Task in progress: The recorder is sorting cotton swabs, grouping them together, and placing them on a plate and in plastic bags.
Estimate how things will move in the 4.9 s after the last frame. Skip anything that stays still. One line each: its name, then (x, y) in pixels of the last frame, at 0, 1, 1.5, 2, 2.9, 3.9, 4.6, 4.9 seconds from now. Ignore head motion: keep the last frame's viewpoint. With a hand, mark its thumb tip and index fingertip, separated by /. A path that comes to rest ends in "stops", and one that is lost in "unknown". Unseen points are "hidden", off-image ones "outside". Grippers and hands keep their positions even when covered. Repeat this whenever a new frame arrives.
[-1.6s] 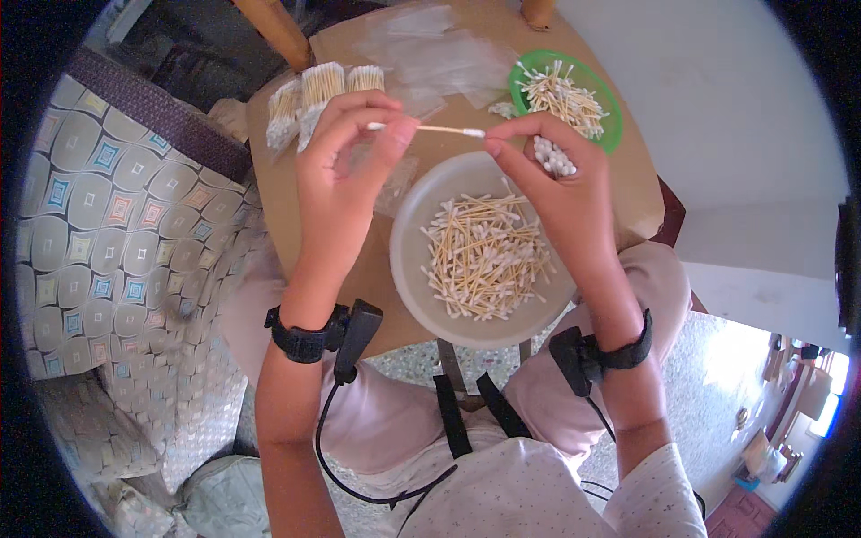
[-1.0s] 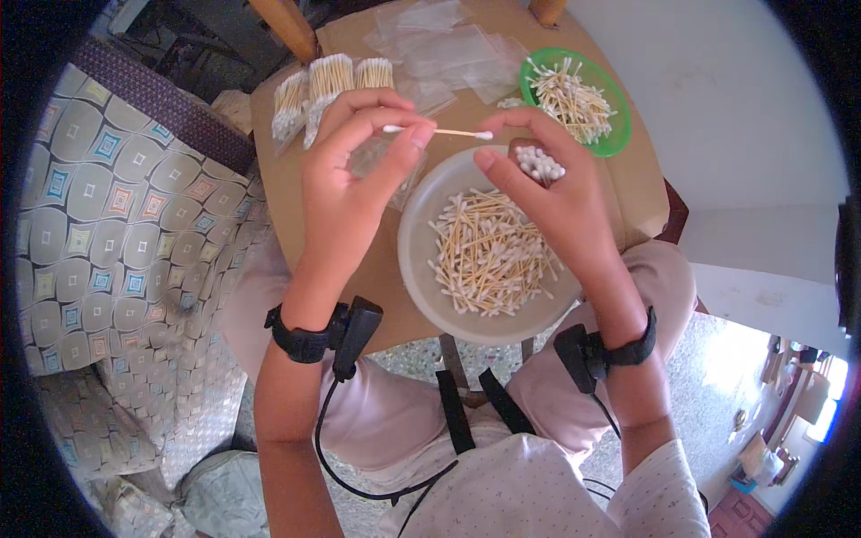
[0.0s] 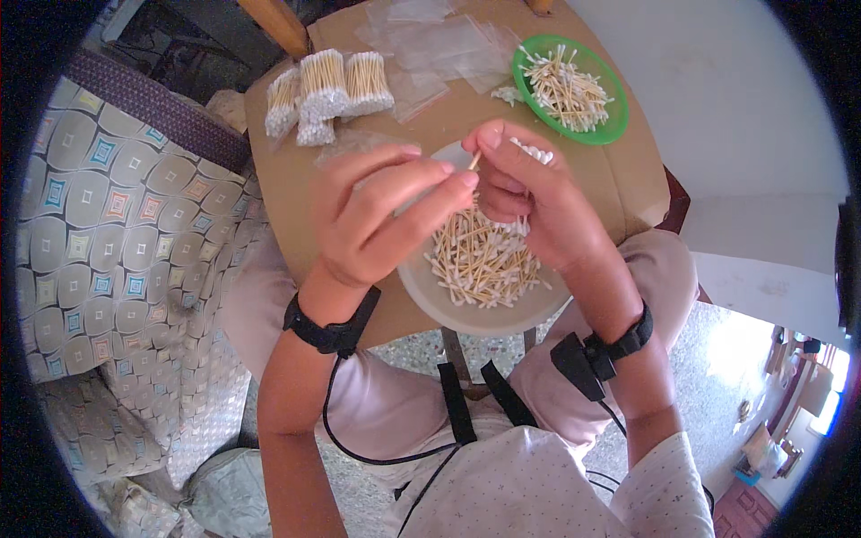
bundle of cotton swabs: (525, 175) (527, 171) (511, 167) (523, 167) (506, 171) (481, 191) (535, 86) (539, 84)
wooden cotton swab: (475, 161) (407, 122) (413, 128) (295, 88) (413, 130) (374, 124) (399, 115) (406, 103)
left hand: (446, 190)/(463, 185) (380, 108)/(400, 106) (399, 118)/(404, 117) (262, 83)/(285, 78) (404, 119)/(407, 119) (365, 95)/(368, 71) (383, 93)/(386, 74) (388, 92)/(389, 76)
right hand: (488, 135)/(457, 150) (458, 151)/(455, 150) (456, 162)/(454, 163) (470, 163)/(462, 167) (447, 170)/(439, 161) (434, 186)/(420, 194) (513, 90)/(531, 97) (522, 89)/(533, 90)

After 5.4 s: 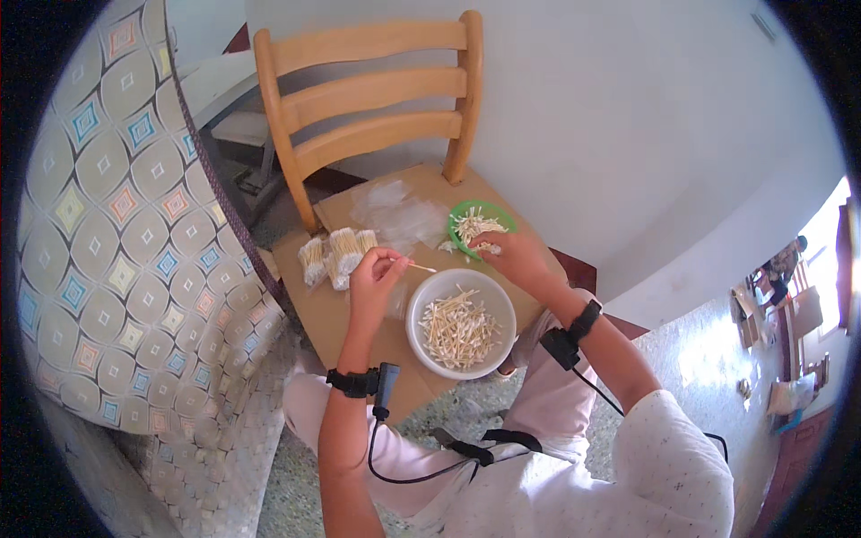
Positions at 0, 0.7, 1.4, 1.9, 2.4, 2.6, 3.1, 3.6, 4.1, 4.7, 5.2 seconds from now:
bundle of cotton swabs: (490, 247) (492, 270) (537, 284) (547, 268) (570, 341) (564, 338) (561, 334) (566, 325) (566, 325) (578, 341) (553, 336)
wooden cotton swab: (414, 265) (434, 272) (455, 300) hidden hidden hidden hidden hidden hidden (470, 307) (461, 296)
left hand: (403, 262)/(398, 259) (426, 277)/(422, 275) (465, 298)/(461, 288) (463, 343)/(467, 323) (464, 332)/(464, 323) (452, 327)/(454, 322) (439, 310)/(437, 306) (429, 310)/(422, 303) (426, 310)/(424, 306) (446, 307)/(446, 304) (435, 297)/(433, 291)
right hand: (480, 254)/(477, 248) (466, 277)/(465, 270) (511, 281)/(512, 276) (529, 263)/(535, 247) (560, 335)/(561, 324) (554, 332)/(555, 324) (556, 325)/(558, 323) (563, 317)/(566, 315) (564, 316)/(566, 315) (567, 330)/(569, 327) (530, 329)/(532, 316)

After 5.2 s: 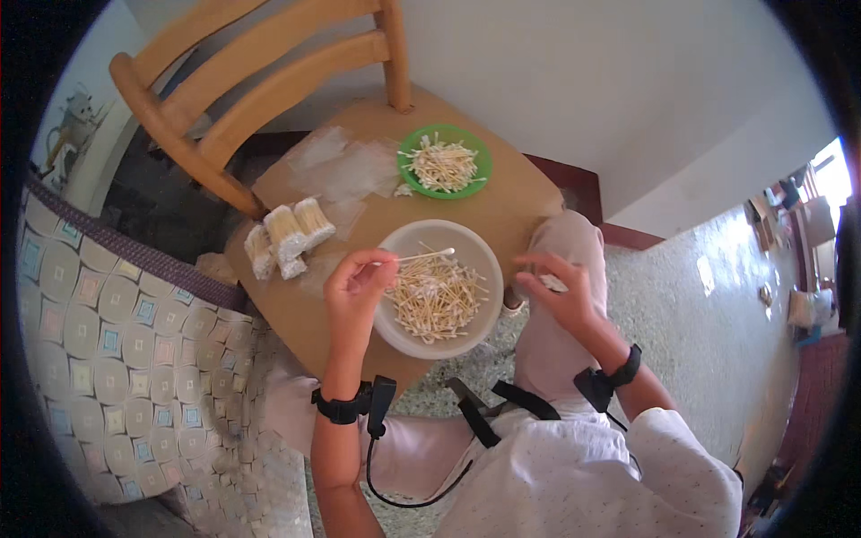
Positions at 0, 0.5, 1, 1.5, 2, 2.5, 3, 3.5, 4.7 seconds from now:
bundle of cotton swabs: (552, 282) (441, 228) (414, 239) (417, 235) (423, 228) (426, 250) (435, 245) (436, 243) (428, 228)
wooden cotton swab: (422, 256) (400, 243) (367, 249) (366, 247) (386, 232) (416, 246) hidden hidden hidden
left hand: (390, 266)/(387, 258) (392, 269)/(389, 261) (356, 249)/(355, 236) (353, 255)/(352, 245) (375, 259)/(370, 247) (413, 274)/(414, 261) (429, 280)/(428, 270) (417, 289)/(413, 280) (355, 252)/(353, 248)
right hand: (520, 278)/(522, 259) (408, 238)/(409, 232) (390, 246)/(388, 237) (385, 255)/(385, 251) (390, 237)/(386, 240) (416, 199)/(412, 236) (435, 184)/(428, 221) (421, 209)/(399, 206) (398, 233)/(394, 227)

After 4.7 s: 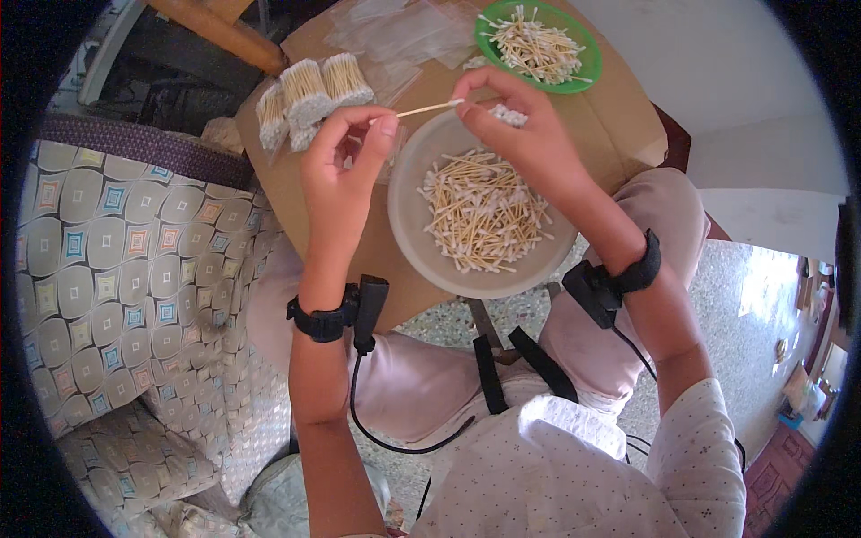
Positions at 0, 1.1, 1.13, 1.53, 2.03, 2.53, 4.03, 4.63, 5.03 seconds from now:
bundle of cotton swabs: (507, 117) (506, 122) (505, 122) (501, 141) (508, 149) (501, 160) hidden (532, 103) (519, 111)
wooden cotton swab: (421, 110) (436, 110) (442, 114) (479, 132) (487, 147) (507, 162) hidden hidden hidden
left hand: (395, 125)/(394, 119) (399, 137)/(400, 121) (401, 140)/(405, 124) (453, 190)/(470, 171) (461, 203)/(483, 192) (478, 215)/(502, 205) (485, 179)/(470, 168) (429, 132)/(421, 116) (442, 142)/(441, 124)
right hand: (463, 111)/(459, 103) (446, 117)/(440, 108) (447, 116)/(439, 107) (506, 63)/(485, 106) (506, 64)/(477, 109) (492, 74)/(507, 136) (465, 120)/(452, 106) (473, 113)/(480, 116) (468, 110)/(465, 109)

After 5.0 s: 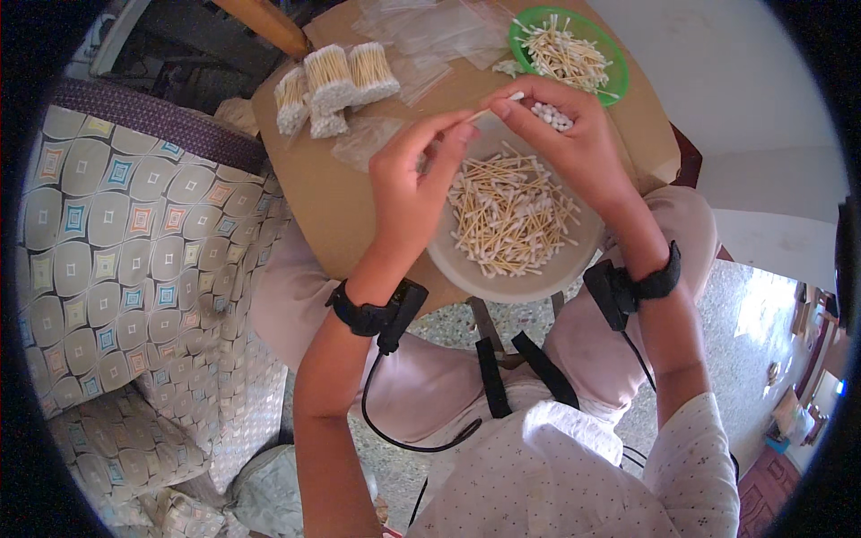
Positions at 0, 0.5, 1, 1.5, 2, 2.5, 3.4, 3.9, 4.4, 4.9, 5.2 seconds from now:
bundle of cotton swabs: (552, 118) (545, 119) (527, 147) (531, 163) (538, 165) (534, 149) (567, 145) hidden hidden hidden hidden
wooden cotton swab: (484, 112) (488, 117) (497, 144) (537, 171) hidden hidden hidden hidden hidden hidden hidden
wooden cotton swab: hidden hidden hidden hidden hidden hidden hidden (469, 115) (486, 126) (447, 128) (453, 114)
left hand: (471, 141)/(471, 123) (468, 136)/(471, 121) (488, 156)/(484, 138) (502, 187)/(511, 177) (529, 222)/(521, 207) (519, 204)/(487, 202) (503, 210)/(496, 197) (440, 129)/(429, 127) (463, 148)/(456, 138) (422, 120)/(422, 101) (427, 122)/(427, 101)
right hand: (501, 113)/(497, 111) (496, 113)/(488, 112) (555, 75)/(535, 147) (565, 68)/(547, 124) (576, 67)/(547, 111) (559, 63)/(508, 96) (598, 66)/(588, 81) (499, 107)/(475, 125) (492, 121)/(495, 125) (470, 153)/(473, 152) (481, 127)/(474, 127)

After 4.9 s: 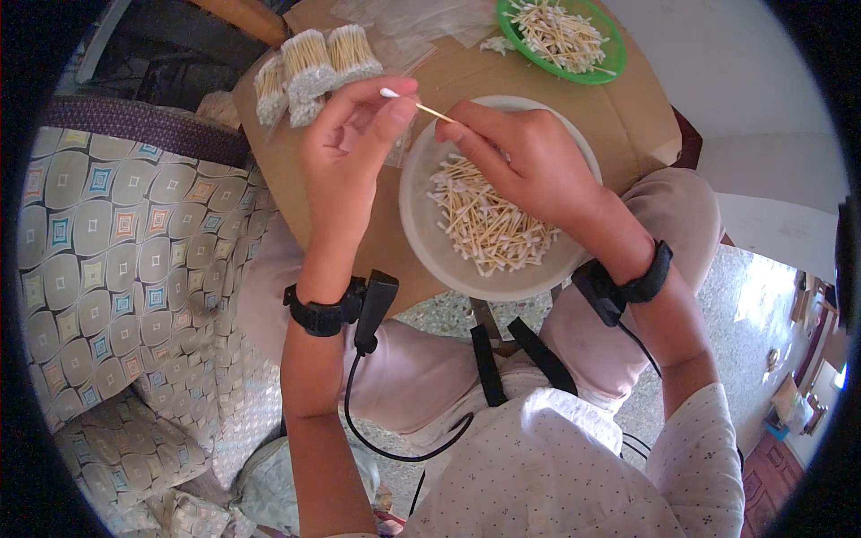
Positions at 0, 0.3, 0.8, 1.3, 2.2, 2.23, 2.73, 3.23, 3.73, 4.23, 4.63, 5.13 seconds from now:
wooden cotton swab: (428, 110) (434, 95) (483, 148) hidden hidden hidden hidden hidden hidden hidden hidden hidden
left hand: (400, 103)/(401, 83) (406, 105)/(406, 83) (459, 185)/(483, 165) (453, 180)/(470, 163) (343, 357)/(319, 330) (339, 357)/(318, 331) (337, 365)/(329, 339) (345, 362)/(339, 341) (342, 364)/(338, 341) (307, 258)/(300, 252) (377, 322)/(339, 305) (307, 260)/(298, 251)
right hand: (454, 137)/(458, 135) (464, 108)/(458, 108) (469, 71)/(465, 106) (474, 55)/(460, 107) unknown

